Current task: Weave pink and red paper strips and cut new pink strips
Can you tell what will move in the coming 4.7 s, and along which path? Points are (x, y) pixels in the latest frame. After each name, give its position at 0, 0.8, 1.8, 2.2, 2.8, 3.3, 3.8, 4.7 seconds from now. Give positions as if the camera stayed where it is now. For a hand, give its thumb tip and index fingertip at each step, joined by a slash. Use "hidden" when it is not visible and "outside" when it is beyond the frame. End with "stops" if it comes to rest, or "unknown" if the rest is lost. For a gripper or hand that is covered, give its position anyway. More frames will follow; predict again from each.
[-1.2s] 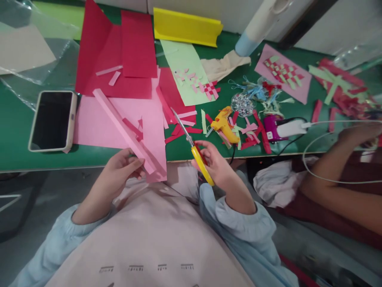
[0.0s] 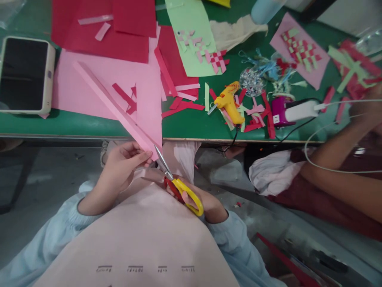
long narrow pink paper strip: (116, 110) (116, 110) (111, 111) (108, 112) (107, 112) (104, 114) (105, 116) (104, 118)
left hand: (154, 153)/(147, 153) (154, 153)/(147, 153) (153, 158)/(144, 157) (152, 158)/(144, 156) (152, 159)/(145, 156) (151, 157)/(144, 158) (150, 160)/(143, 165) (151, 160)/(143, 165)
right hand: (179, 195)/(162, 178) (179, 192)/(170, 195) (176, 191)/(173, 197) (176, 192)/(172, 197) (175, 192)/(163, 190) (174, 194)/(163, 185) (183, 194)/(164, 194) (178, 193)/(154, 188)

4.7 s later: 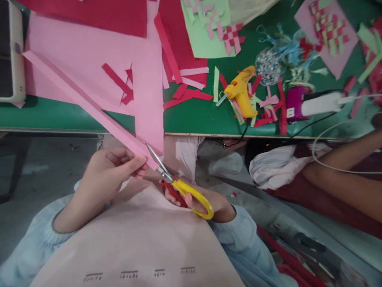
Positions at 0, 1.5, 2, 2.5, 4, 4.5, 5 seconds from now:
long narrow pink paper strip: (91, 109) (91, 107) (97, 109) (99, 109) (101, 114) stops
right hand: (183, 199)/(155, 189) (181, 195)/(178, 199) (178, 194)/(175, 197) (176, 198)/(174, 197) (180, 196)/(170, 195) unknown

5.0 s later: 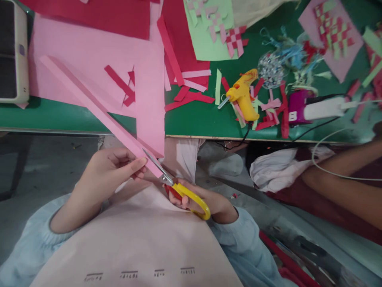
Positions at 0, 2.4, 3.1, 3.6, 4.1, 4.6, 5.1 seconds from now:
long narrow pink paper strip: (102, 116) hidden (108, 124) (105, 121) (113, 126) (108, 122) (108, 122)

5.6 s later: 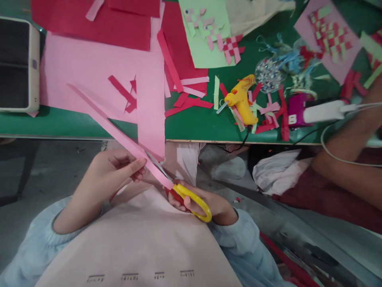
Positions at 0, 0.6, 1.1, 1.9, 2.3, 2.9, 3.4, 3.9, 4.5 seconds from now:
long narrow pink paper strip: (118, 136) (118, 136) (121, 137) (117, 133) (119, 134) (119, 135) (123, 139) (123, 139) (128, 142)
right hand: (182, 199)/(179, 204) (180, 199)/(178, 201) (179, 199)/(176, 200) (177, 195)/(176, 201) (179, 199)/(179, 202) (176, 191)/(174, 197) (183, 203)/(180, 204) (181, 200)/(178, 200) (180, 194)/(178, 201)

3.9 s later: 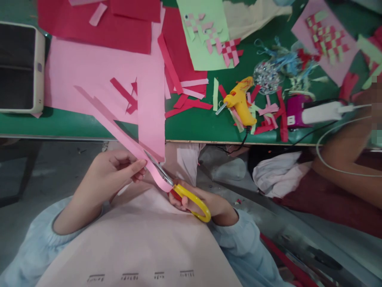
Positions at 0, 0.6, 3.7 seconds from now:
long narrow pink paper strip: (124, 140) (128, 143) (130, 145)
right hand: (180, 199)/(178, 200) (179, 193)/(177, 201) (177, 203)/(171, 197)

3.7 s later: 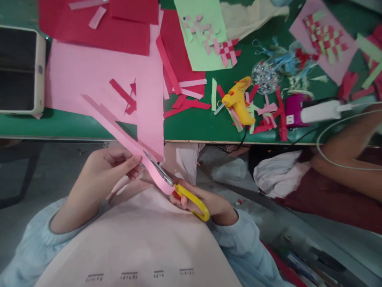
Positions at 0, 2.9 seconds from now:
long narrow pink paper strip: (129, 145) (141, 154)

